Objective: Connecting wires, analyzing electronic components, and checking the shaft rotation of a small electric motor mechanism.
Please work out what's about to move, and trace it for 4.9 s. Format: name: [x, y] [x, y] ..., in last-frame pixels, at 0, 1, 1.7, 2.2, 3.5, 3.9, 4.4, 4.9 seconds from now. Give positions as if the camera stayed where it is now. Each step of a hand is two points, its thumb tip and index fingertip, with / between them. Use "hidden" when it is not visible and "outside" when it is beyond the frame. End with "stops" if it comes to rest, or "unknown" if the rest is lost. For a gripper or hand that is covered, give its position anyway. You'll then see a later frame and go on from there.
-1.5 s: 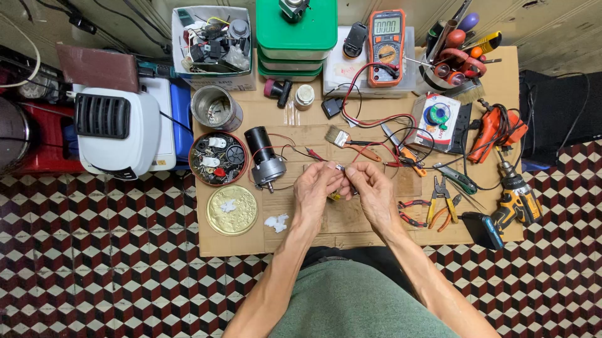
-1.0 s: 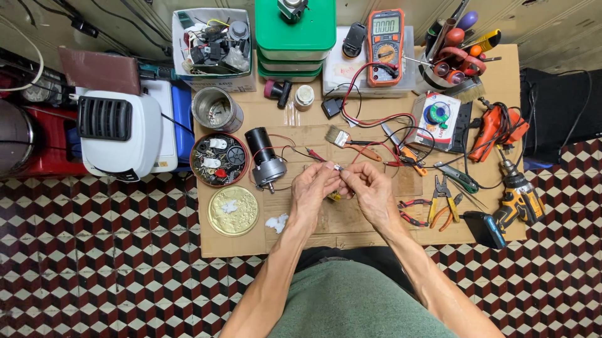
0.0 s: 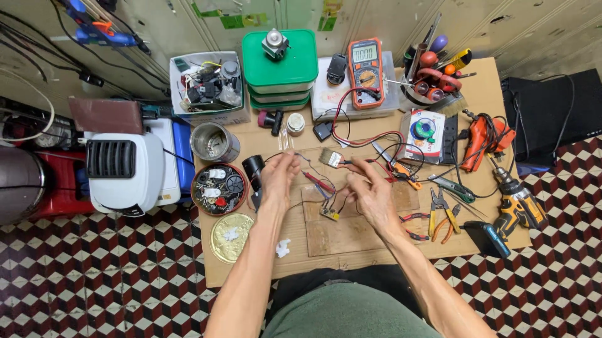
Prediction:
small circuit board with yellow part and wires: [329, 213] [321, 208] [321, 208] [321, 208] [328, 208] [355, 216] stops
left hand: [291, 153]/[294, 154] [214, 210]/[231, 213] [260, 212]/[248, 204] [282, 223]/[280, 217] [295, 210]/[295, 209] [313, 216]/[314, 215] [333, 223]/[331, 232] [266, 195]/[254, 197]
right hand: [352, 176]/[353, 159] [385, 219]/[381, 216] [371, 236]/[367, 231] [369, 236]/[366, 232] [334, 216]/[338, 214] [367, 226]/[369, 224] [373, 225]/[375, 221] [368, 241]/[371, 227]

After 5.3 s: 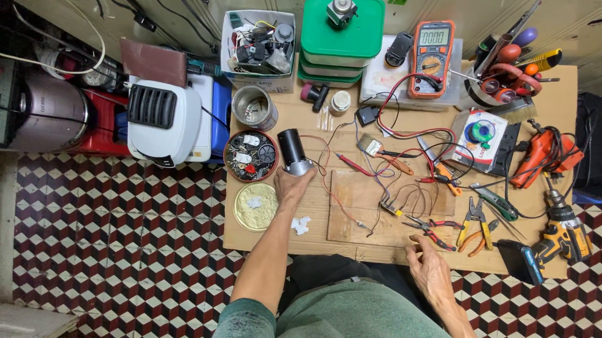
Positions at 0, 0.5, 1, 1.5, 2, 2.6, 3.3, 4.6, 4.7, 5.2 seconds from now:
black and silver gear motor: [293, 154] [311, 181] [310, 179] [322, 179] [350, 188] [350, 188] [350, 188] [326, 187] [327, 189] [321, 191]
black power plug with cord: hidden hidden hidden hidden hidden [544, 187] outside outside [587, 163] [565, 158]
left hand: [315, 172]/[278, 168] [332, 196]/[297, 192] [331, 198]/[316, 199] [338, 196]/[328, 182] [463, 237]/[457, 233] [502, 256]/[493, 253] outside/[594, 215] [338, 179]/[316, 190] [339, 180]/[318, 190] [334, 184]/[316, 188]
right hand: [408, 249]/[414, 238] [405, 248]/[410, 237] [406, 251]/[409, 239] [499, 273]/[490, 280] outside [522, 191]/[522, 186] outside/[596, 196] [592, 173]/[593, 176] [586, 171]/[586, 169] [565, 164]/[560, 159]

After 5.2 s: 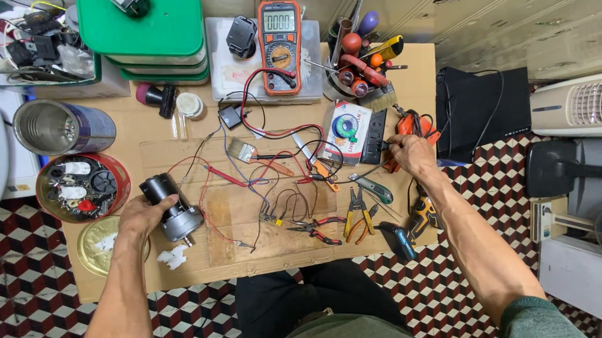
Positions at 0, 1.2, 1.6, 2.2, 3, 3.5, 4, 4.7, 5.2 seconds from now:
black and silver gear motor: [171, 207] [173, 204] [170, 198] [169, 199] [167, 192] [170, 189] [164, 191] [151, 199] [153, 203]
crumpled white tissue piece: [172, 256] [172, 256] [172, 256] [172, 256] [172, 256] [172, 256] [172, 256] [172, 256] [170, 236]
black power plug with cord: [384, 146] [381, 151] [376, 143] [372, 143] stops
left hand: [176, 200]/[162, 206] [179, 194]/[165, 196] [178, 187]/[166, 189] [179, 187]/[161, 192] [177, 183]/[163, 186] [181, 177]/[165, 182] [177, 175]/[163, 180] [153, 182]/[143, 175] [174, 246]/[157, 236]
right hand: [392, 147]/[391, 140] [384, 157]/[384, 147] [380, 147]/[383, 139] [377, 151]/[381, 143] [375, 158]/[383, 145] [319, 283]/[335, 270] [293, 312]/[308, 303] [263, 305]/[277, 293] [258, 303]/[272, 289]

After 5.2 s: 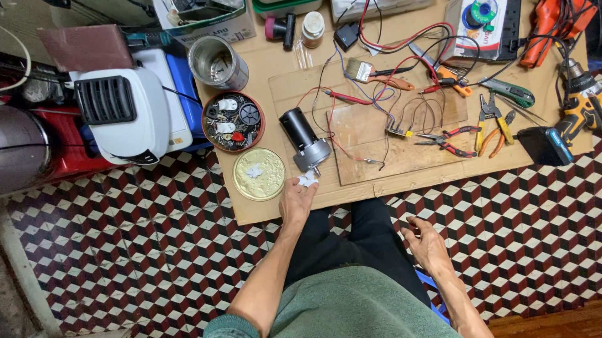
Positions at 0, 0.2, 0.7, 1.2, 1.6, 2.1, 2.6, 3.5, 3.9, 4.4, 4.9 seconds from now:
crumpled white tissue piece: [308, 179] [306, 179] [362, 209] [377, 215] [377, 214] [350, 178] [357, 186] [335, 179] [316, 161] stops
left hand: [315, 186]/[297, 180] [310, 181]/[299, 181] [361, 212]/[356, 208] [304, 173]/[301, 162] [303, 129]/[286, 138] [308, 127]/[297, 132] [306, 127]/[291, 130] [291, 131]/[313, 121] stops
right hand: [404, 230]/[410, 220] [404, 232]/[410, 222] [368, 209]/[358, 208] [380, 212]/[374, 213] [380, 211]/[374, 212] [351, 180]/[350, 180] [354, 188]/[352, 188] [335, 185]/[338, 181] [319, 168]/[323, 166] [316, 167]/[319, 167] [313, 168]/[315, 169]

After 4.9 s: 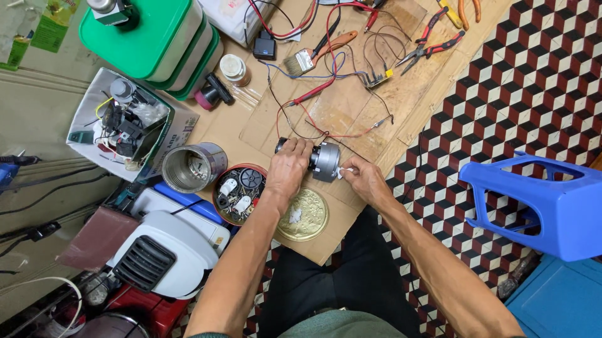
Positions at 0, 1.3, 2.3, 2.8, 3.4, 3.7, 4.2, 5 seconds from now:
crumpled white tissue piece: [340, 173] [339, 170] [349, 173] [354, 174] [343, 167] [340, 168] [340, 172] [351, 169]
right hand: [342, 172]/[343, 171] [340, 173]/[339, 170] [340, 174]/[339, 169] [360, 171]/[360, 165] [345, 170]/[345, 164] [343, 168]/[343, 171] [343, 171]/[342, 167] [346, 172]/[342, 168]

